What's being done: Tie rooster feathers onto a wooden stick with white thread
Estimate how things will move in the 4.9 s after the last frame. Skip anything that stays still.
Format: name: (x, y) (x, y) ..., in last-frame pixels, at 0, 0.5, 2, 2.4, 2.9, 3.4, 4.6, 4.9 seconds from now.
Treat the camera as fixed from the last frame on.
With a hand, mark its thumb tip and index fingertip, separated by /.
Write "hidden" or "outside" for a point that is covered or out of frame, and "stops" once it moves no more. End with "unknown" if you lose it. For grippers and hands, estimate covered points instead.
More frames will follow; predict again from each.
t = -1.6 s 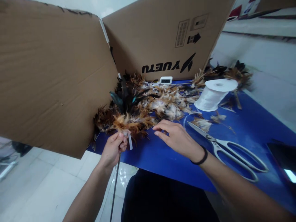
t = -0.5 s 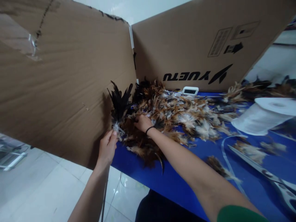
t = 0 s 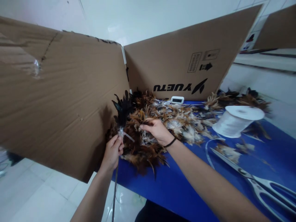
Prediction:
wooden stick with black and brown feathers: (121, 132) (135, 135) (122, 133) (116, 131) (111, 134) (110, 135) (115, 136) (117, 135)
small brown feather tuft: (144, 123) (141, 132) hidden hidden hidden hidden hidden hidden
left hand: (125, 136)/(124, 138) (138, 142)/(137, 148) (123, 136)/(125, 137) (118, 135)/(120, 135) (112, 137)/(114, 139) (111, 138)/(113, 142) (116, 139)/(118, 137) (118, 138)/(120, 137)
right hand: (139, 126)/(142, 128) (136, 138)/(140, 140) (151, 117)/(152, 118) (149, 119)/(150, 120) (133, 126)/(131, 122) (149, 109)/(149, 106) (150, 130)/(149, 124) (153, 122)/(151, 116)

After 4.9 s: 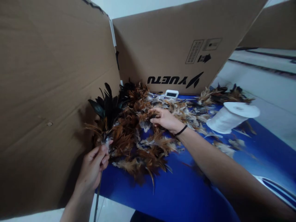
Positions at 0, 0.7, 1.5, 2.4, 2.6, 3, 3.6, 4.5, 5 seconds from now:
wooden stick with black and brown feathers: (106, 141) (120, 134) (122, 135) (139, 140) (143, 142) (146, 145) (160, 148) (177, 163) (177, 161)
tan and white feather tuft: hidden hidden (163, 132) (186, 130) (176, 141) (170, 135) (200, 151) (183, 160) hidden
left hand: (108, 146)/(111, 142) (121, 138)/(120, 143) (126, 137)/(124, 139) (142, 143)/(143, 143) (147, 144)/(147, 146) (150, 146)/(151, 149) (165, 151)/(164, 154) (179, 168)/(175, 170) (184, 165)/(173, 171)
right hand: (151, 121)/(148, 113) (163, 131)/(158, 127) (160, 127)/(160, 128) (194, 132)/(185, 130) (177, 138)/(173, 138) (172, 133)/(168, 134) (206, 151)/(196, 149) (190, 166)/(177, 165) (189, 167)/(178, 166)

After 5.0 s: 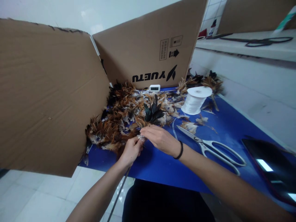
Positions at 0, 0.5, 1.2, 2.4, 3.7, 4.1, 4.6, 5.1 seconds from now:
wooden stick with black and brown feathers: (141, 135) (142, 133) (143, 136) (135, 138) (75, 146) (78, 149) (80, 146) (94, 137)
left hand: (147, 137)/(143, 144) (144, 136)/(144, 143) (147, 139)/(144, 145) (139, 142)/(136, 147) (80, 149)/(79, 156) (80, 152)/(81, 158) (83, 149)/(86, 155) (98, 139)/(101, 143)
right hand: (145, 136)/(141, 138) (151, 129)/(146, 129) (152, 135)/(147, 139) (160, 128)/(158, 125) (129, 125)/(128, 127) (133, 118)/(137, 116) (133, 116)/(134, 116) (123, 119)/(128, 120)

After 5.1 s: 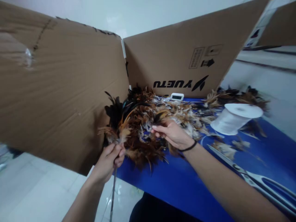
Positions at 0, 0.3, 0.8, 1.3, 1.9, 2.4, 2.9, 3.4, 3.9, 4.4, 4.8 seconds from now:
wooden stick with black and brown feathers: (118, 141) (134, 140) (151, 142) (151, 142) (125, 140) (102, 145) (121, 141) (136, 142) (147, 148) (153, 158) (154, 159)
dark and golden feather tuft: (158, 121) (148, 141) (159, 141) hidden hidden hidden hidden hidden hidden hidden hidden
light brown feather tuft: hidden hidden hidden hidden hidden (124, 140) (160, 135) (162, 139) (161, 151) (161, 157) hidden
left hand: (123, 144)/(123, 149) (140, 146)/(138, 151) (154, 150)/(154, 152) (153, 153)/(155, 153) (131, 143)/(129, 151) (107, 148)/(106, 158) (126, 143)/(124, 149) (141, 145)/(139, 151) (149, 152)/(148, 157) (153, 161)/(152, 168) (154, 162)/(153, 169)
right hand: (152, 127)/(155, 129) (143, 154)/(144, 154) (154, 147)/(160, 153) (155, 146)/(158, 149) (151, 151)/(147, 153) (126, 143)/(124, 145) (155, 132)/(158, 131) (162, 137)/(163, 142) (162, 152)/(159, 153) (163, 163)/(158, 161) (161, 159)/(164, 164)

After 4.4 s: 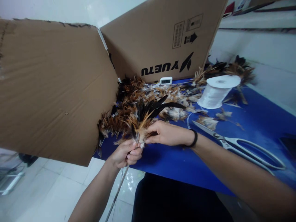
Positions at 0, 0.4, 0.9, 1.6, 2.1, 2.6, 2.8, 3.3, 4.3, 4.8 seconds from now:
wooden stick with black and brown feathers: (138, 140) (139, 141) (141, 139) (142, 138) (138, 137) (140, 144) (141, 145) (140, 138) (141, 116) (142, 116)
left hand: (137, 143)/(138, 148) (139, 143)/(139, 149) (142, 140)/(138, 147) (145, 140)/(145, 145) (142, 138)/(136, 146) (143, 147)/(138, 155) (144, 148)/(138, 156) (144, 142)/(135, 151) (138, 123)/(138, 125) (134, 123)/(136, 124)
right hand: (146, 142)/(142, 142) (145, 140)/(148, 143) (149, 136)/(149, 139) (148, 137)/(146, 137) (156, 138)/(155, 134) (144, 146)/(148, 152) (145, 147)/(151, 153) (156, 142)/(155, 141) (185, 118)/(179, 112) (194, 117)/(188, 112)

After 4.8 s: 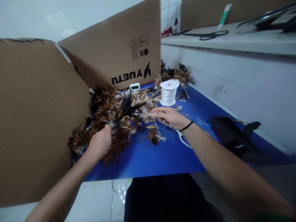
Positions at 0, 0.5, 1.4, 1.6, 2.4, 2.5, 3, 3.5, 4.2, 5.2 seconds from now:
wooden stick with black and brown feathers: (113, 125) (125, 134) (132, 139) (133, 139) (133, 144) (133, 144) (135, 147) (134, 148) (126, 140) (116, 130)
pale fluffy feather tuft: (150, 115) (130, 124) (135, 134) hidden hidden hidden hidden hidden hidden hidden
left hand: (107, 134)/(109, 134) (121, 138)/(122, 139) (127, 143)/(127, 145) (127, 144)/(128, 146) (129, 149)/(131, 147) (130, 150)/(132, 147) (135, 151)/(135, 153) (136, 153)/(136, 157) (130, 144)/(124, 153) (119, 133)/(117, 137)
right hand: (154, 117)/(150, 114) (135, 121)/(129, 121) (137, 135)/(132, 139) (139, 135)/(132, 139) (140, 138)/(133, 142) (141, 138)/(133, 143) (142, 141)/(138, 148) (142, 143)/(141, 150) (148, 142)/(144, 142) (156, 128)/(157, 129)

